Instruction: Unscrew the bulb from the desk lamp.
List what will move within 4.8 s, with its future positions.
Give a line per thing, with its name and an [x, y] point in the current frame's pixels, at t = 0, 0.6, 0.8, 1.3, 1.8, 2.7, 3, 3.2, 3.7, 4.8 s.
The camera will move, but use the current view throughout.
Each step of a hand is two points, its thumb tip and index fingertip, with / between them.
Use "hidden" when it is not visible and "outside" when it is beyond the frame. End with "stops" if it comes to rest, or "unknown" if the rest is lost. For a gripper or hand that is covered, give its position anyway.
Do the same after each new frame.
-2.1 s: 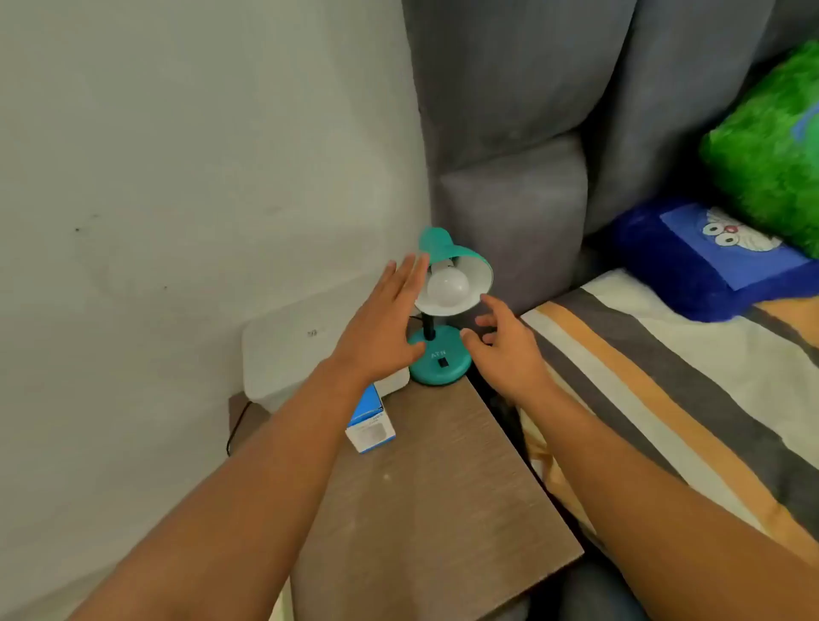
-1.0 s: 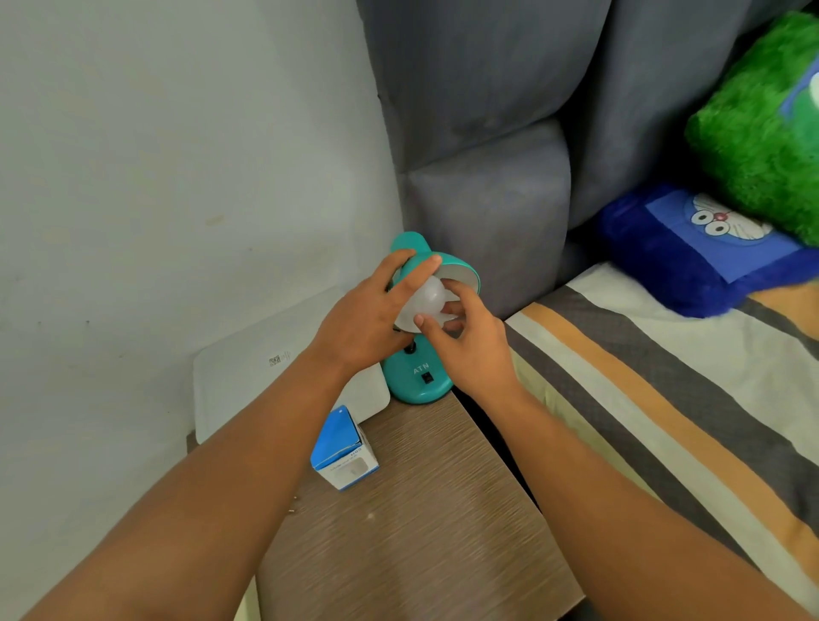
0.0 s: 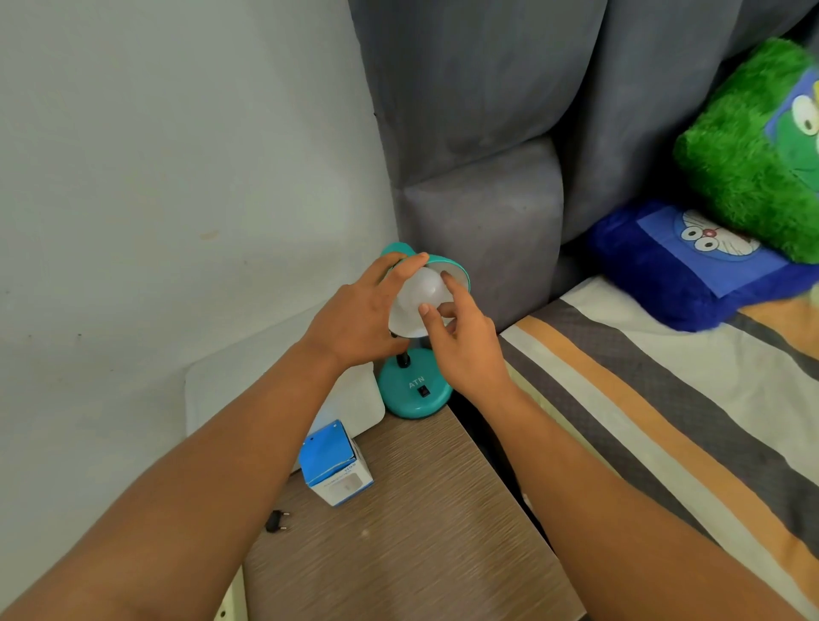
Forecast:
right hand: [425, 304]/[443, 272] [409, 285]/[434, 272] [400, 296]/[430, 267] [414, 282]/[442, 268] [403, 300]/[425, 264] [409, 301]/[431, 266] [409, 282]/[441, 267] [412, 294]/[440, 273] [404, 306]/[438, 268] [400, 295]/[439, 274]

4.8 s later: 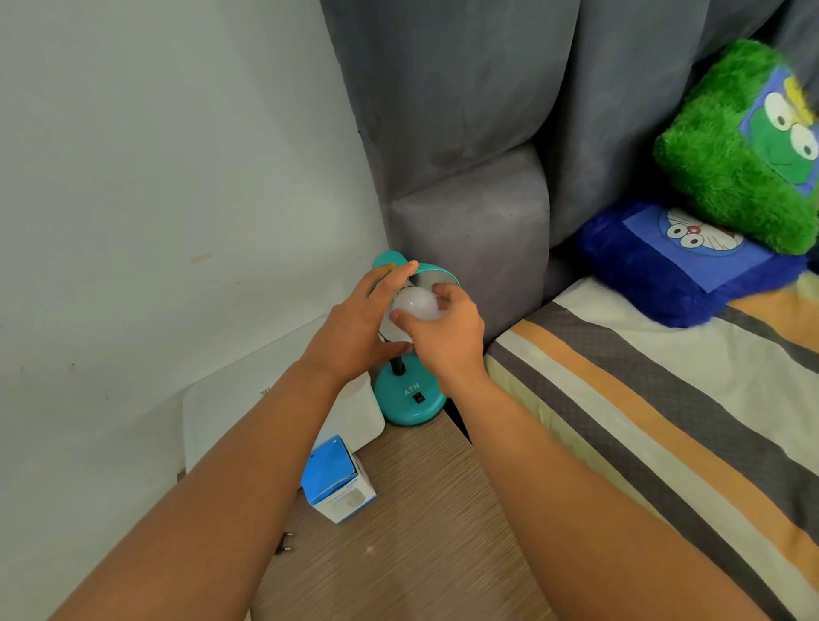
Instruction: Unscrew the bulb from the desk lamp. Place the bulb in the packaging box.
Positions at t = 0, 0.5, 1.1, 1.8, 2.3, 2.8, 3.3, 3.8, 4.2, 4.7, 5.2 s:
white light bulb: [415, 306] [412, 301] [406, 302] [404, 297] [418, 305] [449, 331] [461, 359] [450, 429] [430, 432] [420, 431] [408, 444]
left hand: [415, 343]/[410, 266] [413, 339]/[404, 262] [414, 331]/[403, 256] [412, 333]/[398, 254] [412, 338]/[400, 257] [416, 357]/[404, 267] [405, 380]/[366, 318] [425, 487]/[395, 440] [442, 506]/[420, 462] [441, 508]/[420, 467] [369, 571]/[350, 530]
right hand: [392, 308]/[430, 284] [394, 299]/[422, 292] [395, 319]/[413, 275] [386, 304]/[416, 276] [406, 327]/[425, 280] [427, 350]/[454, 303] [441, 380]/[464, 330] [439, 450]/[451, 406] [429, 452]/[428, 411] [426, 449]/[419, 403] [403, 459]/[395, 420]

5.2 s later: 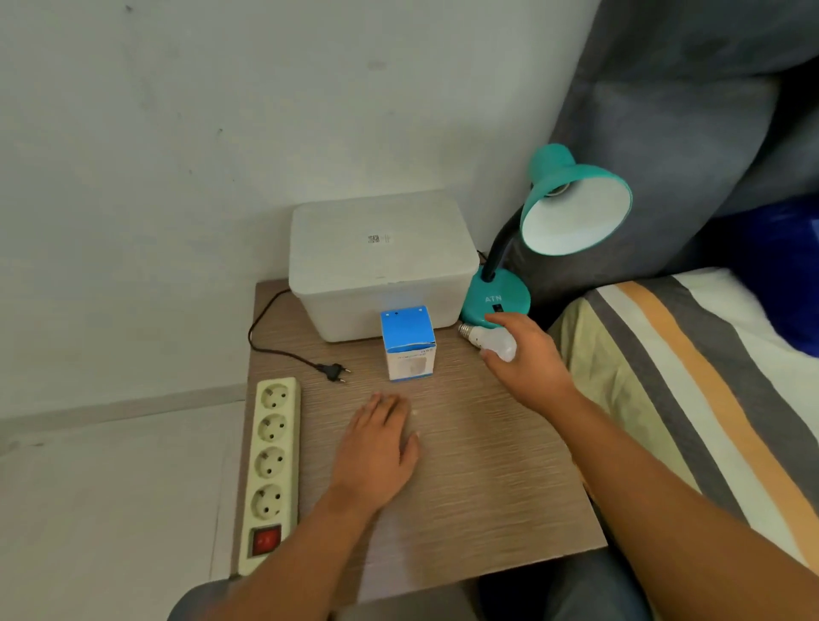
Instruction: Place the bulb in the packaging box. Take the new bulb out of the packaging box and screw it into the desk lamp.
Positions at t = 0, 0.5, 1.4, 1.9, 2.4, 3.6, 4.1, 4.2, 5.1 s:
white light bulb: hidden hidden [406, 334] [406, 333] [422, 313] [609, 243] [583, 221] [577, 221] [574, 217]
blue and white bulb packaging box: [408, 343] [410, 342] [413, 345] [411, 347] [414, 346] [426, 345] stops
left hand: [416, 427]/[405, 390] [413, 365]/[389, 317] [404, 358]/[380, 300] [404, 361]/[380, 300] [401, 359]/[388, 313] [519, 271]/[537, 176] [537, 248]/[594, 152] [537, 248]/[595, 156] [541, 243]/[592, 156]
right hand: [484, 351]/[487, 315] [422, 344]/[423, 316] [422, 324]/[436, 303] [396, 345]/[413, 325] [414, 319]/[437, 297] [590, 250]/[631, 240] [555, 221]/[597, 225] [551, 219]/[593, 224] [580, 215]/[586, 216]

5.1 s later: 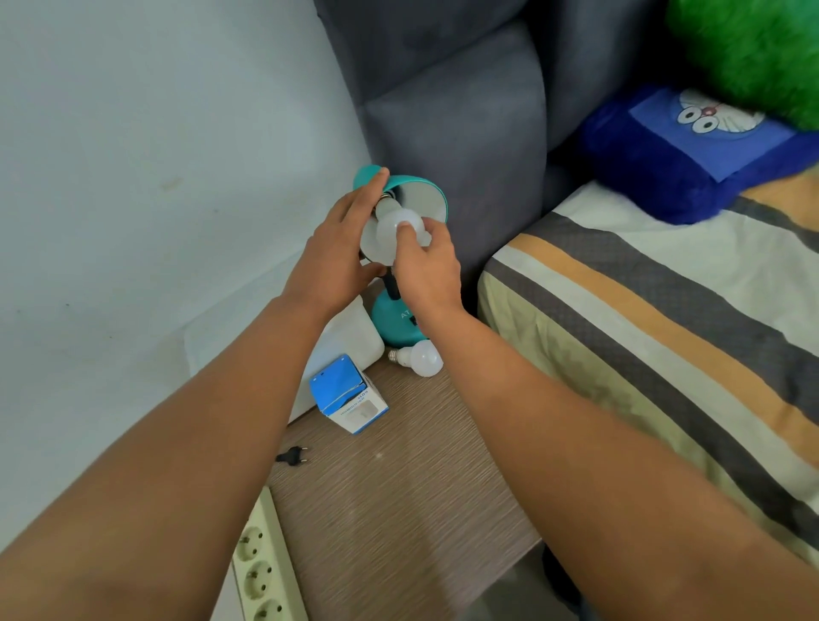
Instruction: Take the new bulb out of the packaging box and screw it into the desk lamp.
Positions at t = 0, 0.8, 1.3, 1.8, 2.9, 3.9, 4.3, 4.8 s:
right hand: [400, 224]/[417, 217] [364, 229]/[405, 219] [412, 211]/[428, 222] [383, 215]/[410, 217] [403, 214]/[424, 202] [385, 224]/[413, 193] [385, 202]/[406, 216] [378, 222]/[414, 209]

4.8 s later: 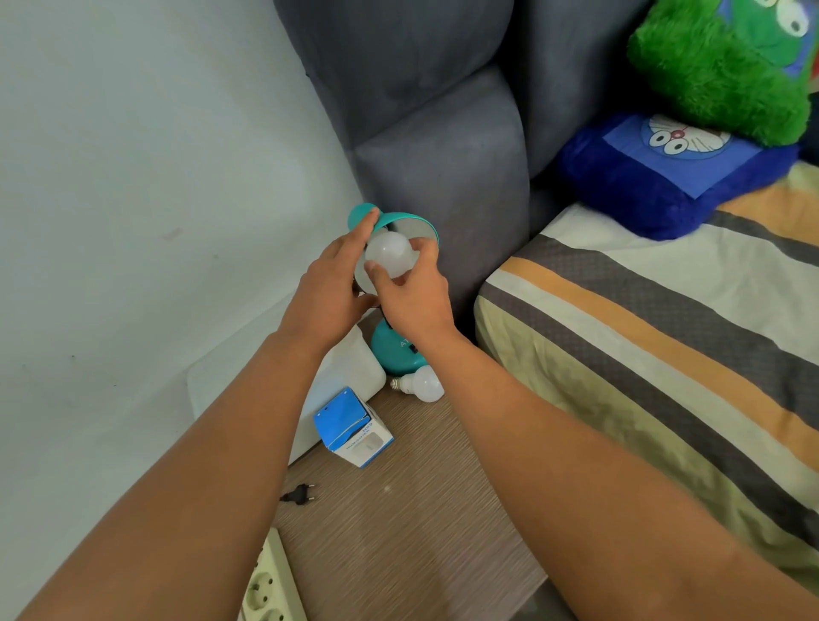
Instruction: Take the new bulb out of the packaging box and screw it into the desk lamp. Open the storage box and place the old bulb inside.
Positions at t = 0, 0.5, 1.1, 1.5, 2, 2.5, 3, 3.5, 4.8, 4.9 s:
white storage box lid: [246, 362] [246, 362] [246, 362] [246, 362] [246, 362] [246, 362] [263, 362] [238, 357] [418, 544] [420, 542]
left hand: [380, 290]/[374, 211] [386, 286]/[369, 211] [382, 306]/[360, 208] [345, 337]/[294, 265] [279, 431]/[230, 388] [251, 431]/[190, 421] [259, 438]/[217, 406] [230, 443]/[175, 403] outside/[358, 608] outside/[356, 606]
right hand: [373, 259]/[406, 244] [384, 233]/[396, 258] [386, 246]/[391, 278] [385, 288]/[393, 298] [356, 372]/[369, 370] [329, 377]/[350, 321] [325, 366]/[333, 317] [301, 371]/[321, 303] [497, 576]/[487, 478] [490, 581]/[493, 475]

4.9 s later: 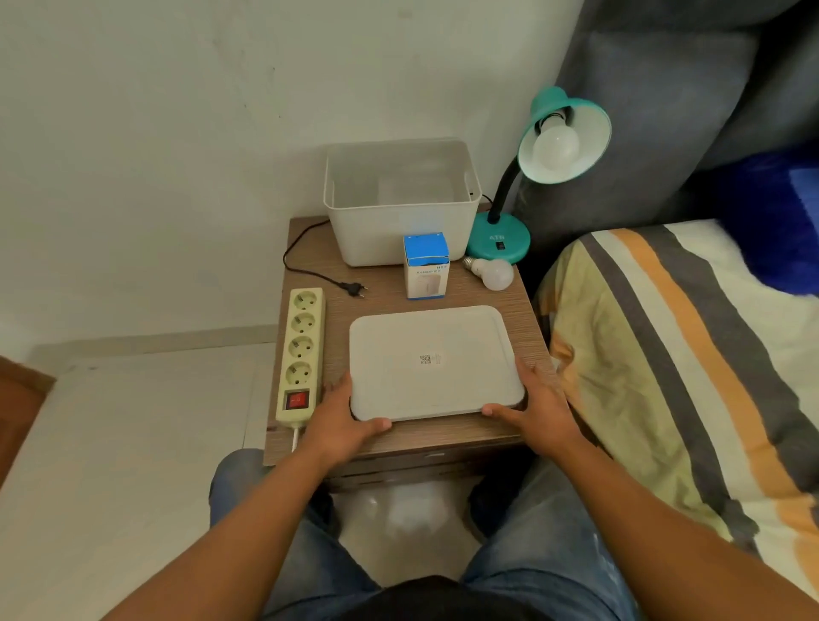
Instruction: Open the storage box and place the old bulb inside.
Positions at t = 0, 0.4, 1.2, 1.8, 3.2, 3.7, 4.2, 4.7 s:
white light bulb: [493, 273] [493, 273] [493, 273] [486, 271] [438, 172] [443, 177] stops
left hand: [392, 420]/[366, 369] [386, 419]/[342, 369] [370, 279]/[334, 255] [374, 202]/[331, 176] [372, 205]/[324, 172] [360, 270]/[332, 232] [392, 420]/[358, 364] [385, 422]/[344, 363]
right hand: [476, 403]/[511, 356] [478, 408]/[517, 360] [493, 315]/[501, 286] [483, 281]/[492, 256] [428, 171]/[450, 146] [472, 279]/[483, 260] [478, 403]/[510, 360] [481, 418]/[513, 360]

